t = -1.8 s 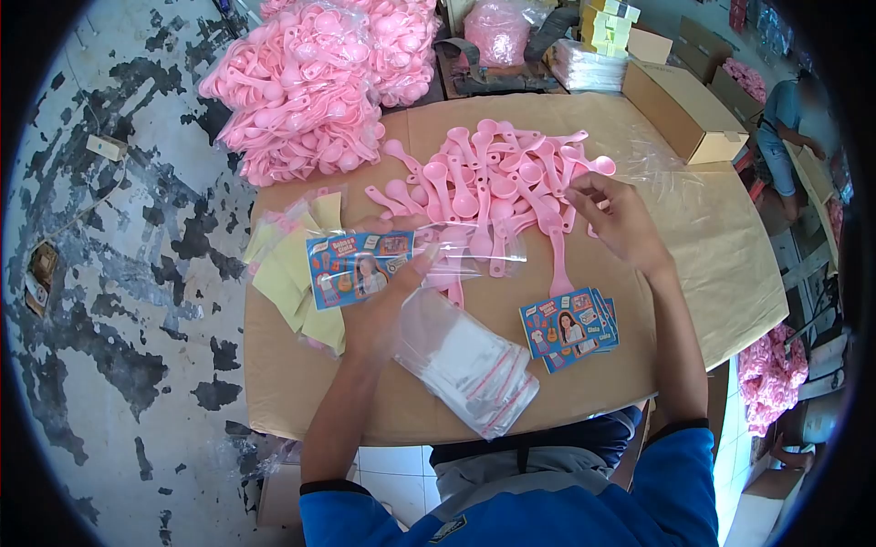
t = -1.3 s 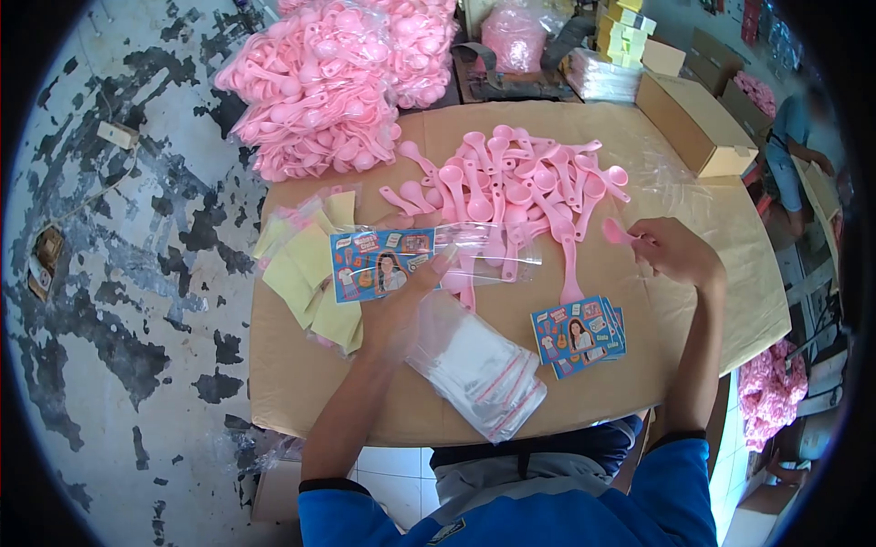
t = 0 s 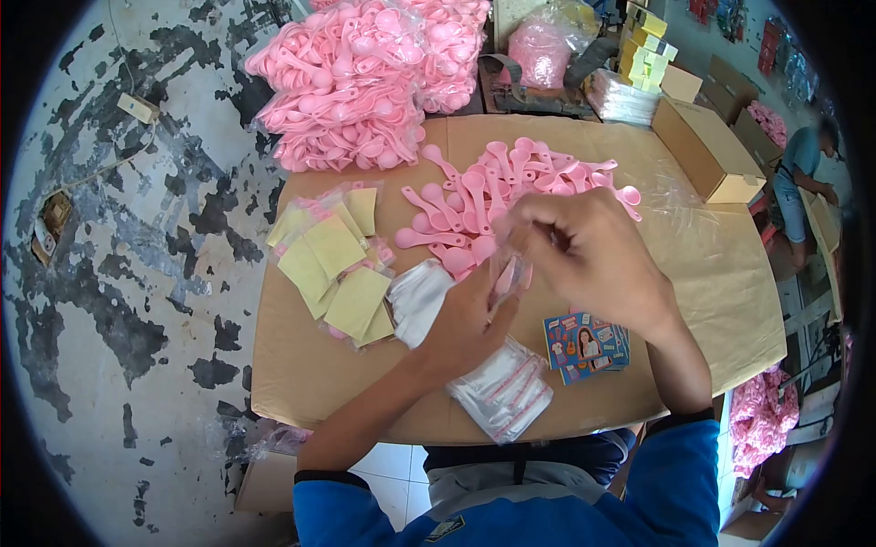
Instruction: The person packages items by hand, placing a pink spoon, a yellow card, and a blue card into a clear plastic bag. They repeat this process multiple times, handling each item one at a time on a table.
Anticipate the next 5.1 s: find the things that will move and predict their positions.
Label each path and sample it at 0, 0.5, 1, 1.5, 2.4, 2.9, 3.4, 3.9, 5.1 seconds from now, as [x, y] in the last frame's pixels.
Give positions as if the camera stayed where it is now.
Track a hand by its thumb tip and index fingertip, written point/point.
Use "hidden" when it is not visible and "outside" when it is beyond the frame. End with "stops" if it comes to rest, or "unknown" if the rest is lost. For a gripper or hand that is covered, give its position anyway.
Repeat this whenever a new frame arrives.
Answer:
clear plastic bag: [501, 290] [489, 293] [475, 316] [480, 316] [487, 312] [477, 292] [496, 301] [505, 297] [511, 306]
blue picture card with yellow back: hidden [484, 326] [464, 350] [464, 353] [477, 342] [471, 322] [495, 329] [503, 321] [510, 325]
pink plastic spoon: [506, 279] [487, 289] [480, 306] [484, 301] [489, 295] [475, 280] [497, 285] [502, 280] [505, 282]
left hand: [531, 304]/[514, 246] [462, 258]/[475, 241] [467, 269]/[473, 237] [471, 276]/[479, 233] [480, 268]/[481, 233] [452, 233]/[482, 231] [467, 244]/[494, 227] [487, 258]/[508, 247] [489, 266]/[496, 247]
right hand: [521, 227]/[520, 227] [506, 246]/[497, 231] [498, 255]/[495, 234] [518, 230]/[516, 213] [519, 234]/[528, 223] [682, 193]/[681, 188] [507, 308]/[496, 275] [519, 286]/[506, 257] [526, 280]/[514, 256]

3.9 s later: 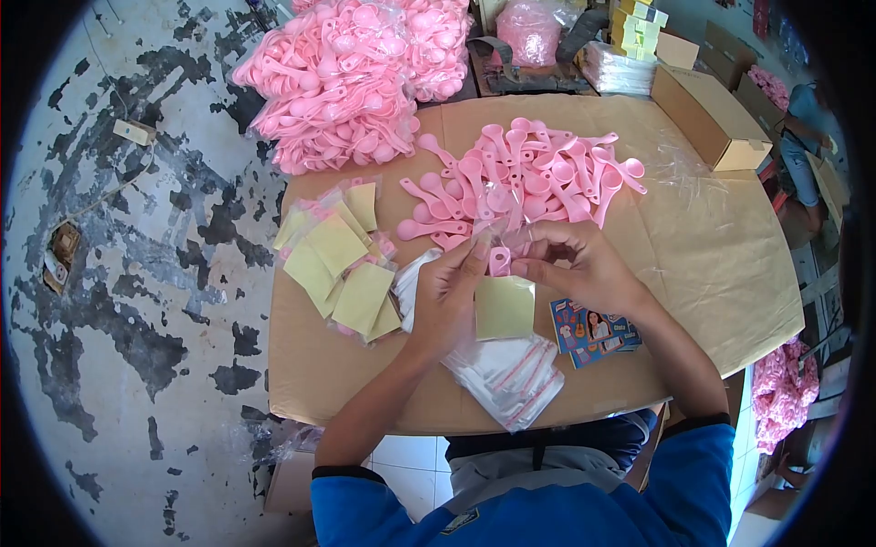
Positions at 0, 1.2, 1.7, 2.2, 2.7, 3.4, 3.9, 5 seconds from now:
clear plastic bag: [504, 283] [511, 292] [524, 296] [523, 308] [522, 302] [330, 255] [329, 260] hidden
blue picture card with yellow back: [504, 308] [511, 311] [526, 307] [523, 325] [519, 320] [331, 260] [329, 262] hidden
pink plastic spoon: [500, 265] [502, 267] [516, 262] [517, 280] [514, 277] hidden hidden hidden
left hand: [482, 245]/[504, 231] [485, 253]/[492, 232] [488, 263]/[503, 247] [478, 280]/[504, 282] [504, 307]/[489, 286] [363, 303]/[334, 229] [356, 303]/[322, 230] [290, 204]/[308, 205]
right hand: [518, 270]/[502, 242] [524, 264]/[510, 240] [543, 249]/[522, 242] [571, 283]/[548, 292] [538, 286]/[534, 241] [495, 327]/[506, 295] [502, 314]/[517, 311] [506, 313]/[505, 307]

